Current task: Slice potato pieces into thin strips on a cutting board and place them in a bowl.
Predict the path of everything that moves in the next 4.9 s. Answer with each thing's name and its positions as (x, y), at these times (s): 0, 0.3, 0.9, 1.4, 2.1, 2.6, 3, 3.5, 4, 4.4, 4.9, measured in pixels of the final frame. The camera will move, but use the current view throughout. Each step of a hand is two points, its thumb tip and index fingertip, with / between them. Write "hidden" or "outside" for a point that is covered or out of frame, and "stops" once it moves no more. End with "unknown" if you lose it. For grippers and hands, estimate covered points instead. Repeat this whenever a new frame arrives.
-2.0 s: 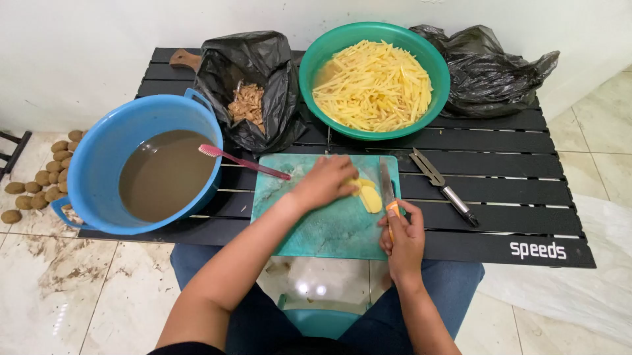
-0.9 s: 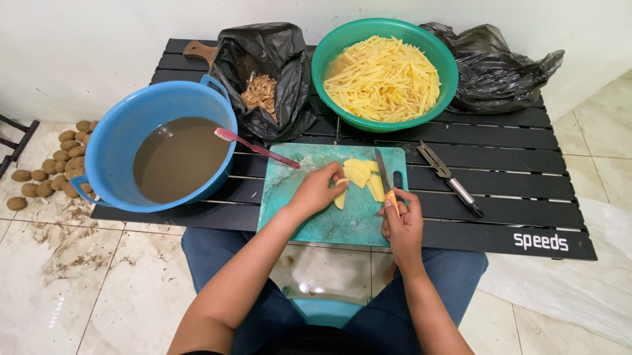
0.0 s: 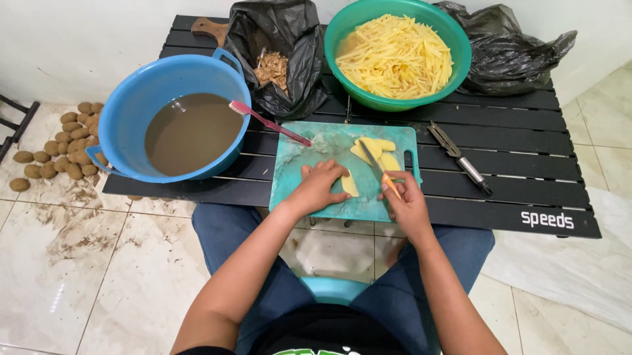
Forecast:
orange-handled knife: (380, 170) (370, 187) (361, 178) (379, 209) (360, 182) (377, 213) (366, 186) (358, 182) (378, 214) (357, 179) (358, 188)
right hand: (386, 186)/(387, 174) (376, 199)/(375, 183) (371, 187)/(363, 182) (392, 224)/(384, 216) (369, 193)/(363, 189) (390, 231)/(385, 226) (378, 197)/(372, 190) (370, 195)/(363, 193) (396, 235)/(388, 223) (366, 191)/(362, 186) (367, 203)/(362, 200)

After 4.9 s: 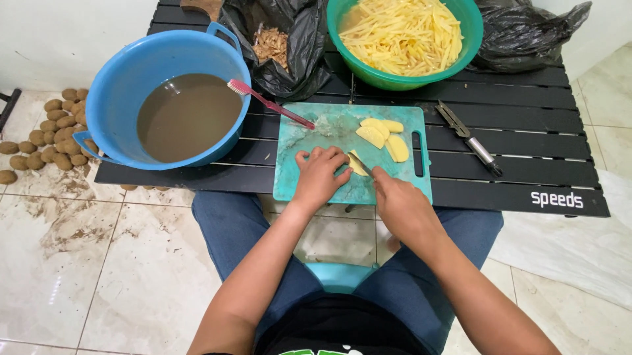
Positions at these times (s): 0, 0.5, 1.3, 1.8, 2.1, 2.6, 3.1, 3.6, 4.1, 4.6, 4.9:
orange-handled knife: (367, 171) (387, 199) (365, 170) (378, 191) (398, 196) (397, 177) (385, 182) (383, 172) (370, 163) stops
potato slice: (357, 165) (358, 163) (357, 164) (358, 163) (358, 163) (359, 162) (349, 170) (343, 105) (349, 4) hidden hidden
left hand: (348, 172)/(347, 166) (349, 172)/(346, 167) (349, 171)/(346, 168) (349, 170)/(346, 168) (349, 169)/(345, 167) (347, 167)/(347, 166) (351, 159)/(350, 153) (356, 96)/(363, 106) (357, 1)/(355, 9) (351, 23)/(353, 7) outside
right hand: (378, 187)/(372, 183) (401, 220)/(398, 217) (375, 184)/(369, 181) (392, 207)/(385, 201) (413, 206)/(405, 197) (409, 177)/(406, 172) (397, 181)/(390, 177) (399, 174)/(393, 168) (383, 166)/(375, 166) (385, 168)/(377, 168) (387, 169)/(378, 166)

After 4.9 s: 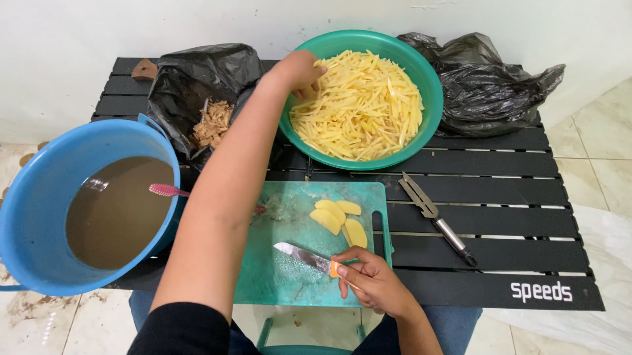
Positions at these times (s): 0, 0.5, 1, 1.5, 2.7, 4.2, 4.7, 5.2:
orange-handled knife: (320, 263) (322, 264) (322, 266) (322, 265) (369, 244) (316, 251) (315, 258) (332, 298)
potato slice: (325, 221) (325, 221) (325, 221) (325, 221) (331, 220) (308, 248) stops
left hand: (326, 69)/(315, 62) (316, 66)/(318, 57) (308, 84)/(318, 75) (326, 42)/(326, 57) (323, 231)/(324, 227) (306, 267)/(301, 249) stops
right hand: (341, 270)/(332, 264) (341, 270)/(330, 264) (341, 270)/(332, 265) (343, 271)/(332, 264) (379, 262)/(382, 252) (323, 265)/(320, 252) (324, 276)/(322, 257) (344, 322)/(340, 299)

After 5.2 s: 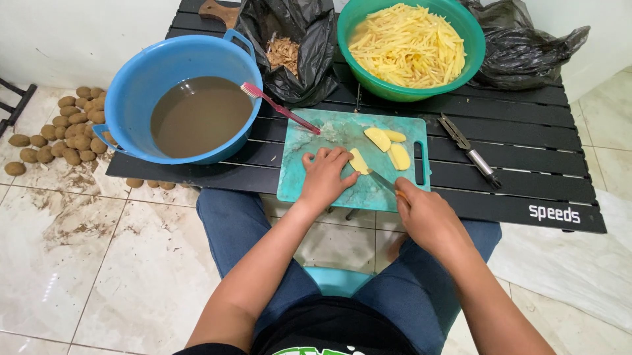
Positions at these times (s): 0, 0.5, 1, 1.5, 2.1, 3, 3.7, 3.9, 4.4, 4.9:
orange-handled knife: (388, 184) (389, 164) (369, 156) (381, 180) (384, 172) (378, 178) (379, 172) (367, 164) (369, 172) (389, 198)
right hand: (400, 199)/(393, 189) (402, 177)/(398, 166) (376, 165)/(373, 157) (393, 192)/(386, 181) (397, 186)/(392, 177) (387, 192)/(382, 189) (389, 188)/(384, 178) (375, 177)/(371, 168) (378, 186)/(373, 180) (400, 213)/(394, 201)

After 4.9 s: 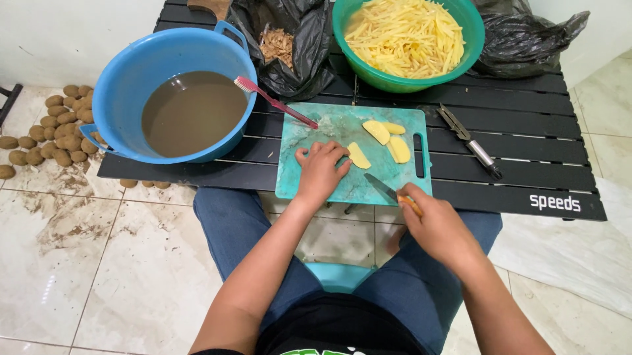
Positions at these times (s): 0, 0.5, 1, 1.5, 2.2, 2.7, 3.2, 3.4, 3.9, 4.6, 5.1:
orange-handled knife: (390, 192) (365, 163) (365, 166) (379, 188) (391, 175) (378, 174) (395, 163) stops
potato slice: (358, 156) (358, 156) (359, 155) (360, 156) (356, 157) (337, 155) (338, 160) (341, 159) (339, 160) (327, 160) (329, 161)
left hand: (349, 163)/(346, 158) (347, 160)/(347, 160) (349, 161)/(348, 159) (348, 162)/(348, 161) (347, 164)/(354, 151) (322, 143)/(326, 132) (338, 168)/(339, 155) (336, 161)/(334, 156) (340, 168)/(331, 160) (332, 153)/(334, 146) (333, 171)/(331, 163)
right hand: (401, 208)/(395, 196) (375, 177)/(369, 171) (375, 185)/(371, 174) (391, 208)/(384, 202) (404, 179)/(400, 173) (388, 177)/(384, 171) (407, 169)/(404, 163) stops

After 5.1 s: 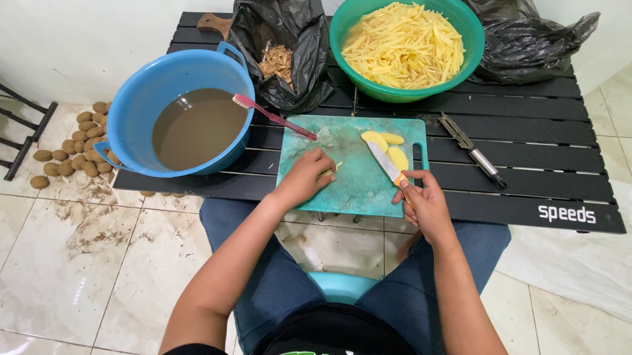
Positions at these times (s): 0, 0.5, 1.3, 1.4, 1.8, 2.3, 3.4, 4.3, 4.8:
orange-handled knife: (394, 173) (406, 167) (407, 167) (404, 167) (391, 174) (378, 162) (377, 169) (389, 186) (397, 175)
potato slice: (330, 171) (327, 163) (322, 152) stops
potato slice: (374, 140) (374, 140) (356, 169) (352, 174) (350, 173) (362, 168) stops
left hand: (333, 180)/(332, 173) (350, 145)/(349, 142) (347, 170)/(346, 167) (341, 178)/(346, 171) (345, 187)/(344, 176) (361, 183)/(360, 171) stops
right hand: (404, 182)/(402, 175) (416, 180)/(416, 172) (419, 180)/(418, 171) (416, 180)/(414, 171) (401, 184)/(399, 177) (386, 171)/(384, 164) (387, 181)/(382, 177) (403, 202)/(393, 188) (408, 186)/(405, 177)

